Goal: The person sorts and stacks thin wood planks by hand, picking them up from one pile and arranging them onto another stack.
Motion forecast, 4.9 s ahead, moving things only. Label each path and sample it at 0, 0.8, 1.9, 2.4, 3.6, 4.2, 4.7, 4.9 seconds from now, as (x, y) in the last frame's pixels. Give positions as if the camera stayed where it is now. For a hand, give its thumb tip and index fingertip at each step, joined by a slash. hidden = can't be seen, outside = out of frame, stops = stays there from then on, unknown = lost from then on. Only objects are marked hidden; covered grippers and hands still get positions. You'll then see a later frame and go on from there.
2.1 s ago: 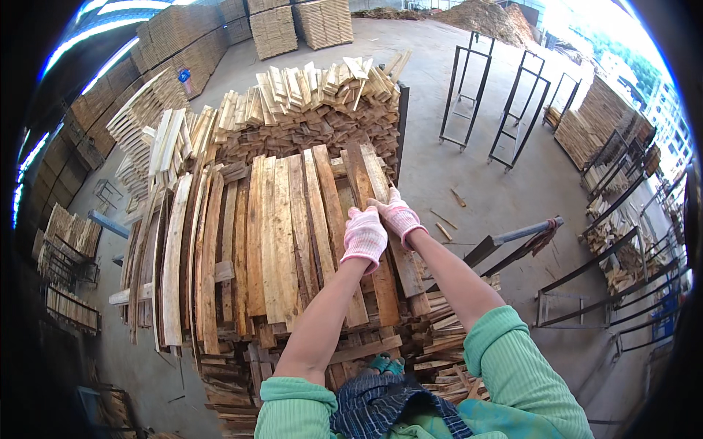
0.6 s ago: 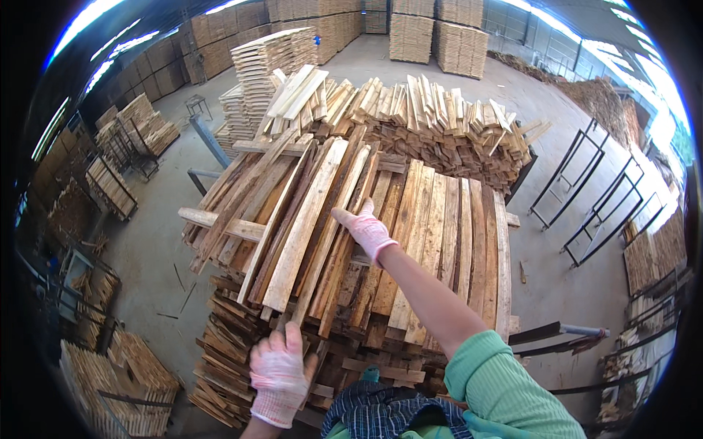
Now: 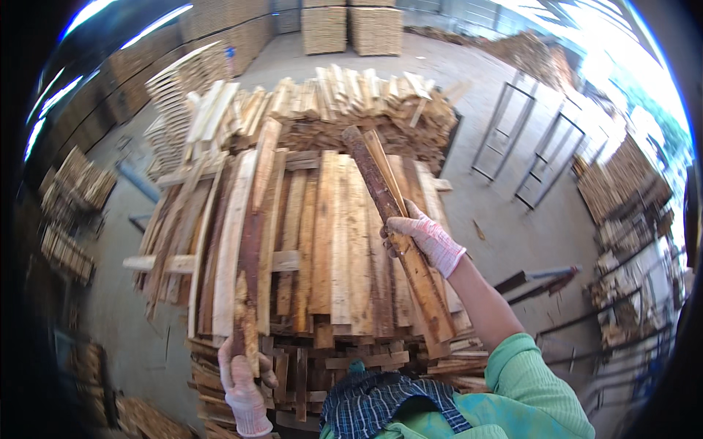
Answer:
bark-edged brown plank: (400, 236) (464, 244) (443, 221) stops
reddish bark-faced plank: (253, 236) (252, 215) stops
narrow tan spacer plank: (172, 230) (172, 230) hidden hidden (173, 211) (255, 233) (409, 227) (401, 231)
left hand: (236, 355)/(235, 335) (360, 290)/(346, 264) (322, 266)/(322, 245) (324, 274)/(323, 255) (170, 260)/(155, 240) (234, 259)/(241, 238) (295, 238)/(284, 213) (261, 229)/(253, 206)
right hand: (390, 222)/(390, 203) (448, 219)/(456, 206) (422, 417)/(422, 418) (419, 416)/(421, 416) (549, 268)/(550, 260) (313, 225)/(267, 194) (418, 254)/(413, 211) (413, 257)/(409, 222)

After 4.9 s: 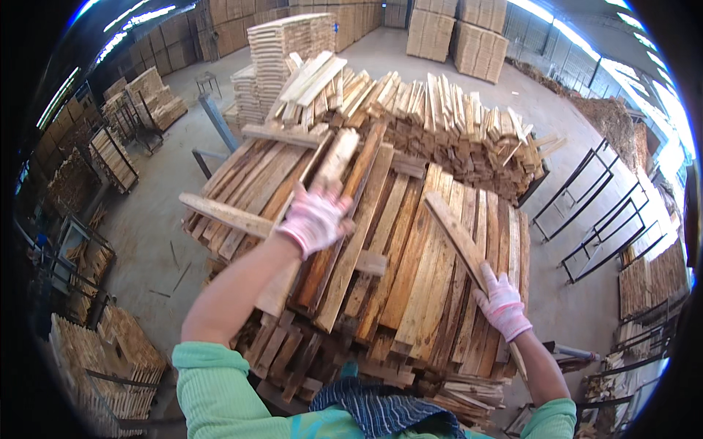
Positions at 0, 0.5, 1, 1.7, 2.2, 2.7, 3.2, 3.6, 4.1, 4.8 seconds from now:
bark-edged brown plank: (524, 280) (524, 280) (524, 280) (524, 280) (524, 280) (524, 280) (524, 280) (524, 280) (518, 299) (525, 301)
reddish bark-faced plank: (346, 214) (346, 214) (326, 226) (334, 223) stops
narrow tan spacer plank: (478, 269) (482, 273) (457, 238) (470, 208) (469, 206) (466, 202) (465, 197) stops
wide pale plank: (311, 219) (295, 210) (286, 196) stops
thin bark-streaked slats: (297, 192) (297, 192) (297, 192) (270, 181) (278, 161) (166, 194) (233, 362) (326, 385) (426, 373) (442, 377)
left hand: (350, 221)/(347, 193) (310, 188)/(304, 167) (356, 200)/(347, 188) (268, 197)/(263, 184) (251, 174)/(255, 145) (182, 256)/(173, 237) (223, 357)/(228, 349) (306, 379)/(313, 378) (404, 357)/(413, 354) (423, 370)/(432, 369)
right hand: (478, 297)/(488, 263) (482, 293)/(488, 264) (467, 263)/(463, 235) (463, 211)/(445, 193) (461, 207)/(441, 187) (469, 205)/(448, 191) (464, 207)/(451, 187) (485, 255)/(482, 238) (510, 261)/(520, 246) (511, 264)/(523, 247)

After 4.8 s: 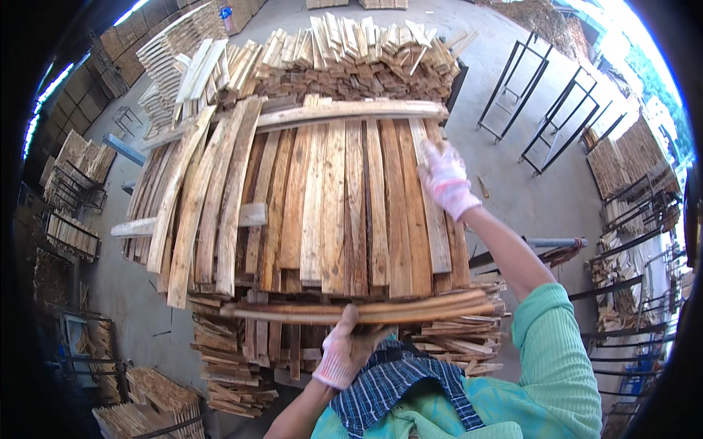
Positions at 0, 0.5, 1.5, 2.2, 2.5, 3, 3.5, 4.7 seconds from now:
reddish bark-faced plank: (220, 189) (220, 189) (220, 189) (219, 184) (201, 165) (427, 199) (504, 216) (465, 173)
thin bark-streaked slats: (357, 312) (266, 355) (332, 256) (360, 241) (342, 244) (337, 239) (369, 241) (363, 259)
left hand: (351, 308)/(369, 304) (296, 366)/(282, 333) (339, 272)/(354, 233) (234, 188)/(222, 173) (201, 157)/(201, 147) (437, 205)/(433, 182) (382, 258)/(412, 222) (378, 122)/(384, 98)
right hand: (422, 163)/(428, 140) (378, 362)/(332, 327) (435, 273)/(408, 264) (384, 253)/(366, 229) (392, 255)/(361, 236) (424, 144)/(447, 121) (498, 179)/(515, 161) (447, 161)/(464, 145)

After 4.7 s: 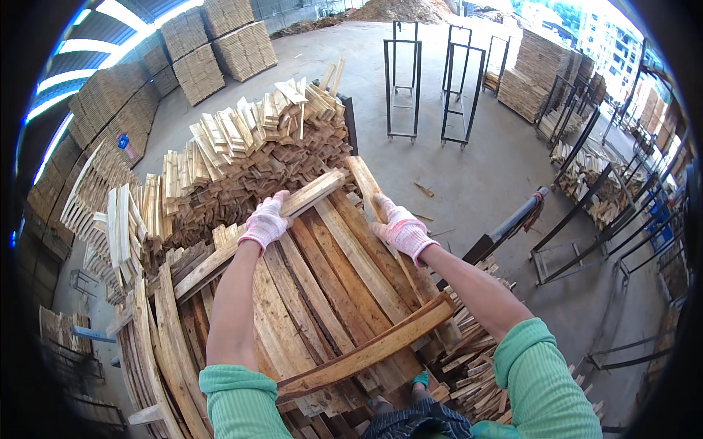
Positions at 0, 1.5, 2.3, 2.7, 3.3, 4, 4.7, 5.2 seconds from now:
reddish bark-faced plank: (395, 236) hidden hidden (333, 269) stops
narrow tan spacer plank: (264, 225) (234, 249) stops
wide pale plank: (151, 357) (162, 370) (164, 376) (121, 391) (122, 381) (132, 375) stops
tan knotty planks: (179, 351) (179, 351) (194, 361) (194, 348) (148, 315) stops
light flat spacer plank: (149, 428) (149, 428) (149, 428) (149, 428) (148, 413) (160, 414) (173, 412) (173, 412)
grayish spacer plank: (116, 347) (116, 347) (116, 347) (116, 347) (116, 347) (116, 347) (135, 307) (125, 309)
left hand: (289, 221)/(283, 192) (157, 364)/(142, 349) (160, 356)/(149, 347) (116, 380)/(100, 369) (121, 377)/(111, 370) (131, 366)/(125, 363) (133, 368)/(130, 367) (135, 368)/(132, 364)
right hand: (373, 226)/(381, 196) (193, 359)/(182, 325) (170, 361)/(160, 330) (178, 342)/(158, 301) (171, 418)/(153, 406) (174, 422)/(156, 412) (135, 317)/(121, 303) (130, 316)/(117, 308)

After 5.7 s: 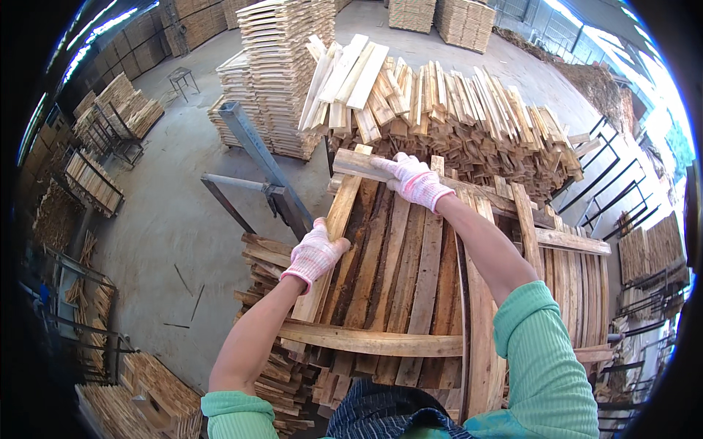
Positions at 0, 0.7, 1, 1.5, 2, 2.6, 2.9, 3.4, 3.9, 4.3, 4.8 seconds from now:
wide pale plank: (327, 241) (341, 251) (341, 251) (341, 251) hidden hidden hidden hidden hidden hidden hidden
tan knotty planks: (529, 241) (538, 288) (534, 292) (477, 285) (420, 262) (389, 263) (338, 258) (343, 257) (336, 252) (340, 267) (340, 267)
orange-brown plank: (480, 313) (480, 313) (481, 314) (333, 250) (339, 257) (324, 246) (314, 250) (320, 247) (314, 244) (313, 250) (318, 257)
yellowish plank: (507, 298) (507, 298) (507, 298) (507, 298) (507, 298) (507, 298) (507, 298) (507, 298) (507, 298) (507, 298) (450, 280)
grayish spacer plank: (434, 184) (450, 184) stops
left hand: (348, 243)/(322, 223) (427, 270)/(410, 230) (489, 290)/(449, 259) (372, 218)/(344, 182) (354, 239)/(349, 195) (325, 195)/(311, 183) (329, 203)/(318, 197) (336, 204)/(316, 188) (335, 206)/(312, 191) (336, 214)/(312, 178) (350, 224)/(324, 184)
right hand: (394, 182)/(377, 162) (514, 243)/(521, 213) (513, 273)/(530, 238) (465, 237)/(481, 195) (402, 236)/(424, 199) (369, 216)/(396, 185) (335, 211)/(371, 189) (345, 214)/(381, 199) (341, 214)/(369, 204) (407, 229)/(421, 211) (429, 218)/(442, 194)

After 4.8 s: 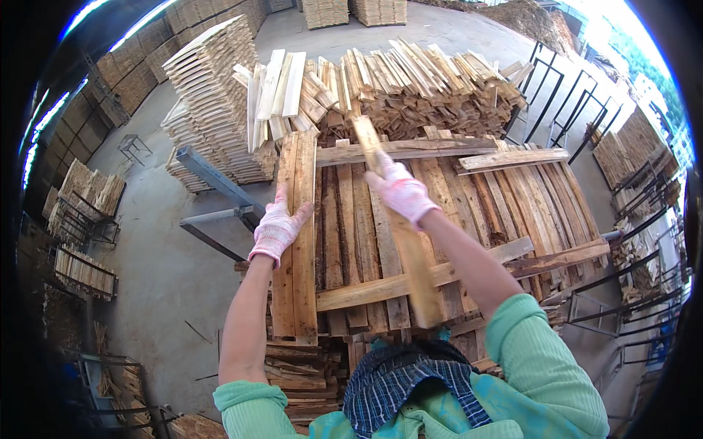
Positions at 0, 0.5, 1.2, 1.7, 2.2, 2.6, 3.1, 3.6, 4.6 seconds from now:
thin bark-streaked slats: (551, 261) (551, 261) (551, 261) (561, 245) (557, 232) (566, 229) hidden hidden hidden
orange-brown plank: (285, 234) (288, 233) (420, 192) hidden hidden hidden hidden hidden hidden
yellowish plank: (401, 219) (328, 215) (328, 215) hidden hidden hidden hidden hidden hidden
left hand: (309, 207)/(279, 184) (308, 204)/(281, 182) (545, 264)/(562, 245) (571, 255)/(583, 236) (567, 246)/(582, 230) (579, 255)/(583, 234) (581, 330)/(583, 321) (576, 336)/(576, 330) (573, 404)/(569, 402)
right hand: (370, 178)/(377, 157) (352, 199)/(352, 175) (545, 303)/(552, 288) (552, 346)/(556, 337) (533, 366)/(532, 362) (520, 396)/(516, 395) (522, 404)/(518, 403) (534, 412)/(529, 413) outside

